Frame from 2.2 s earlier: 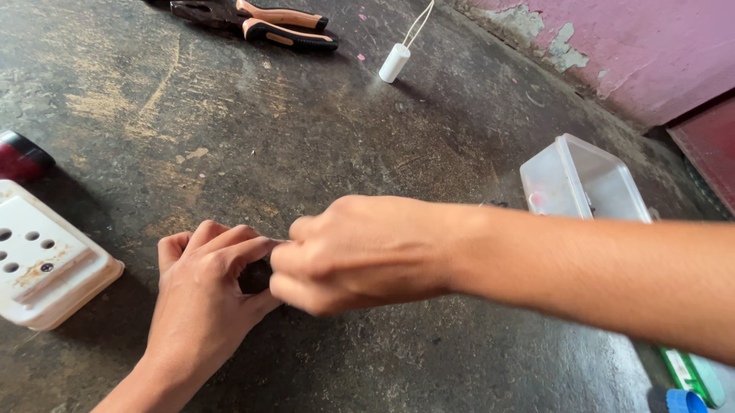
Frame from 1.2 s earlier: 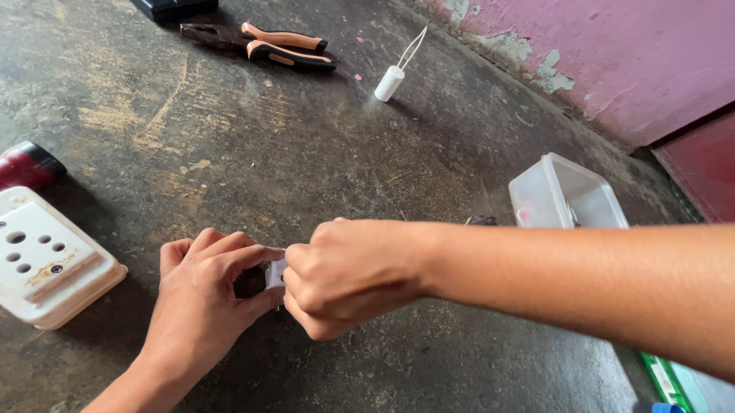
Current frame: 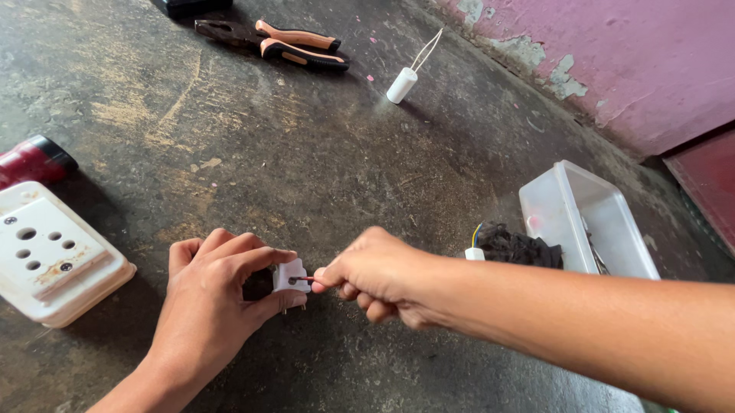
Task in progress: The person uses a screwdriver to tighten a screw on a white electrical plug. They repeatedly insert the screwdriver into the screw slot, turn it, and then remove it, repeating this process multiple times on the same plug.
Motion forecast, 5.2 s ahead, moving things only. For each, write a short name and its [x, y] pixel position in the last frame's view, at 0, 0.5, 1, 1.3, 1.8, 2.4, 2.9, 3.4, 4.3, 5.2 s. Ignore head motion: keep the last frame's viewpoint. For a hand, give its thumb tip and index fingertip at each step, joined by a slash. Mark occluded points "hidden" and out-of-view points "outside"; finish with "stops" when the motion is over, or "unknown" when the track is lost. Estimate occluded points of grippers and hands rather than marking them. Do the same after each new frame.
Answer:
white two-pin plug: [291, 276] [294, 278] [292, 278] [288, 280] [304, 263] [453, 289] [402, 263] [395, 257] [421, 256] [383, 251]
red and orange screwdriver: [312, 279] [306, 275] [334, 274] [364, 276] [366, 278] [394, 292] [434, 313] stops
left hand: [304, 302]/[294, 261] [305, 304]/[295, 255] [304, 304]/[291, 253] [298, 303]/[295, 259] [305, 289]/[313, 233] [452, 326]/[443, 230] [398, 290]/[390, 208] [388, 286]/[381, 207] [431, 284]/[398, 195] [376, 289]/[358, 217]
right hand: [327, 283]/[330, 288] [337, 268]/[324, 266] [346, 282]/[345, 278] [359, 284]/[364, 279] [363, 294]/[367, 278] [454, 303]/[411, 272] [449, 281]/[425, 245] [414, 304]/[402, 272] [481, 277]/[456, 237] [432, 239]/[367, 227]

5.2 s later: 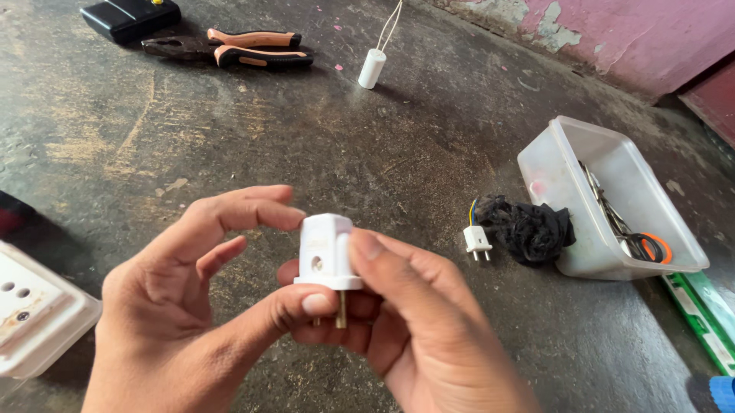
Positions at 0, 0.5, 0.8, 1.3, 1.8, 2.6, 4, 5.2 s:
white two-pin plug: [327, 255] [276, 274] [265, 302] [295, 284] [287, 287] [279, 250] [264, 259] [256, 258]
red and orange screwdriver: [385, 313] [385, 313] [385, 313] hidden hidden [356, 278] [290, 269] [257, 259]
left hand: [324, 297]/[295, 223] [226, 303]/[218, 250] [241, 295]/[254, 261] [222, 251]/[263, 238] [209, 248]/[252, 242] [260, 260]/[278, 223] [229, 271]/[279, 230] [229, 268]/[267, 229]
right hand: [372, 233]/[315, 231] [270, 304]/[288, 246] [283, 311]/[290, 275] [343, 331]/[330, 277] [340, 328]/[322, 282] [341, 295]/[358, 267] [310, 296]/[303, 265] [294, 288]/[300, 277]

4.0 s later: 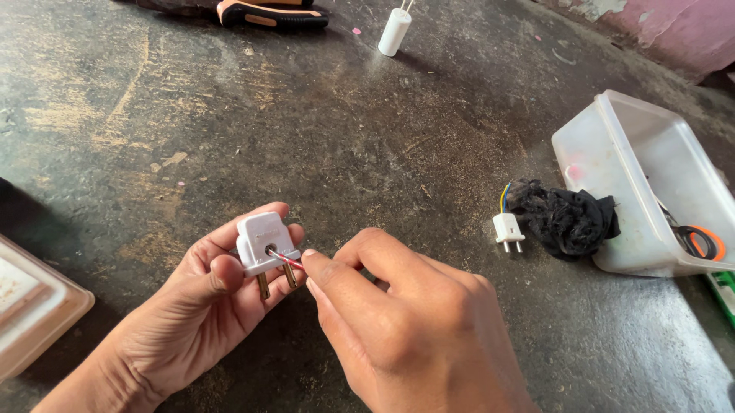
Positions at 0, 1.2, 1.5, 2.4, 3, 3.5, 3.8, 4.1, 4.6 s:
white two-pin plug: [266, 244] [257, 244] [255, 252] [269, 258] [275, 267] [280, 275] [276, 264] [276, 263] [263, 258]
red and orange screwdriver: [297, 265] [258, 253] [261, 257] [269, 267] [268, 280] [299, 281] [280, 270] [282, 264] [287, 251]
left hand: [224, 260]/[284, 211] [225, 256]/[270, 209] [235, 265]/[275, 215] [258, 279]/[288, 226] [265, 282]/[302, 239] [271, 287]/[307, 249] [268, 271]/[303, 243] [260, 269]/[303, 240] [239, 262]/[293, 230]
right hand: [320, 296]/[313, 260] [303, 288]/[309, 275] [316, 300]/[336, 288] [300, 276]/[313, 264] [347, 279]/[354, 248] [322, 286]/[303, 288] [359, 297]/[358, 279] [340, 284]/[329, 243] [328, 253]/[286, 251]

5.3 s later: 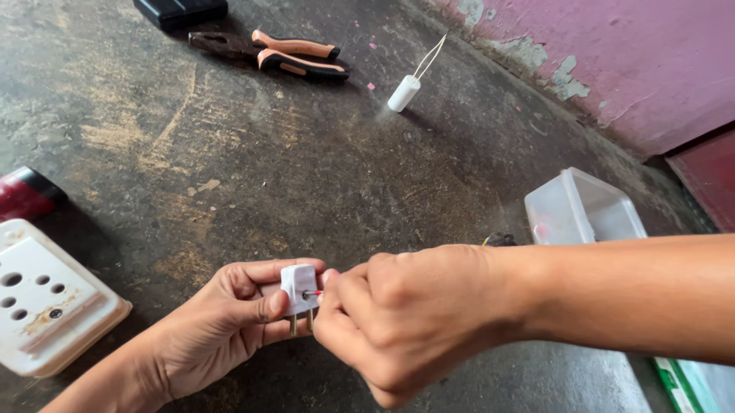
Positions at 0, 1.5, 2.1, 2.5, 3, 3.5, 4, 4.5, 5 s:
white two-pin plug: [300, 289] [272, 270] [270, 272] [269, 271] [260, 262] [266, 279] [424, 293] [474, 320] hidden
red and orange screwdriver: [317, 293] [281, 279] hidden hidden hidden [284, 276] [595, 366] hidden hidden
left hand: [284, 292]/[322, 270] [244, 238]/[292, 248] [241, 241]/[291, 250] [240, 243]/[287, 252] [245, 250]/[279, 257] [240, 228]/[301, 245] [378, 226]/[485, 235] [453, 245]/[508, 280] unknown
right hand: [372, 330]/[356, 275] [311, 304]/[287, 287] [323, 302]/[303, 294] [329, 311]/[311, 305] [325, 333]/[334, 300] [289, 265]/[284, 254] outside/[586, 363] unknown

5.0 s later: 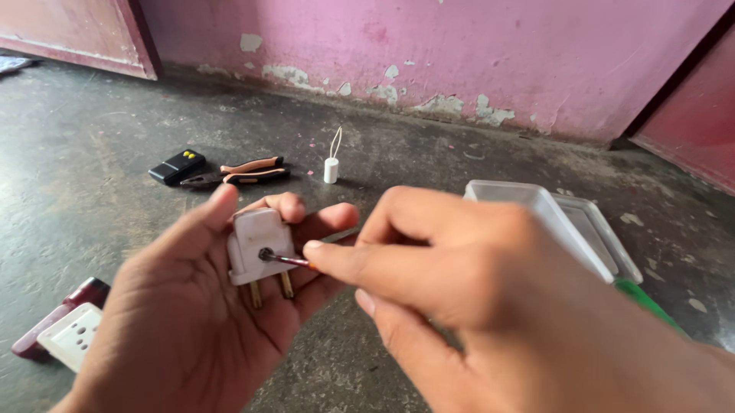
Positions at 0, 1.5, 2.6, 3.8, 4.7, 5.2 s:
white two-pin plug: [262, 247] [253, 262] [239, 256] [231, 258] [234, 247] [233, 255]
red and orange screwdriver: [312, 265] [282, 276] [299, 280] [275, 286] [267, 271] [260, 281]
left hand: [223, 192]/[292, 213] [238, 214]/[281, 236] [207, 210]/[264, 225] [195, 208]/[259, 221] [203, 201]/[249, 213] [203, 216]/[247, 230]
right hand: [376, 310]/[338, 246] [337, 323]/[294, 274] [298, 291]/[299, 285] [285, 312]/[306, 306] [281, 296]/[317, 307] [306, 319]/[316, 310]

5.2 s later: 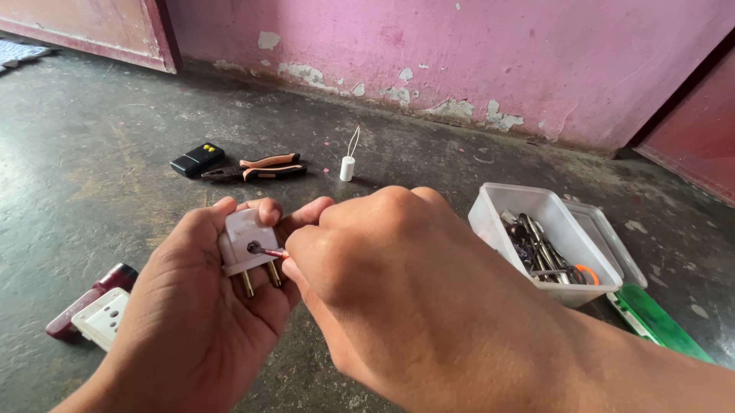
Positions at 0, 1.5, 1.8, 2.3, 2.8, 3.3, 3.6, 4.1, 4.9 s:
white two-pin plug: [249, 242] [299, 279] [306, 290] [304, 261] [311, 255] [319, 258] [319, 250] stops
red and orange screwdriver: [279, 254] [357, 229] [352, 261] [366, 222] [360, 239] [369, 239] [367, 237] [367, 228] [388, 217]
left hand: [221, 207]/[262, 217] [288, 241]/[327, 254] [280, 255]/[316, 242] [266, 215]/[313, 219] [291, 223]/[330, 230] [303, 279]/[311, 243] [301, 265]/[314, 234] [301, 265]/[309, 233] [310, 259]/[306, 222]
right hand: [322, 287]/[330, 279] [331, 275]/[330, 243] [337, 292]/[319, 253] [316, 288]/[325, 228] [314, 287]/[305, 255] [324, 295]/[315, 258] [329, 292]/[320, 250] [319, 289]/[313, 245] [334, 291]/[329, 248]

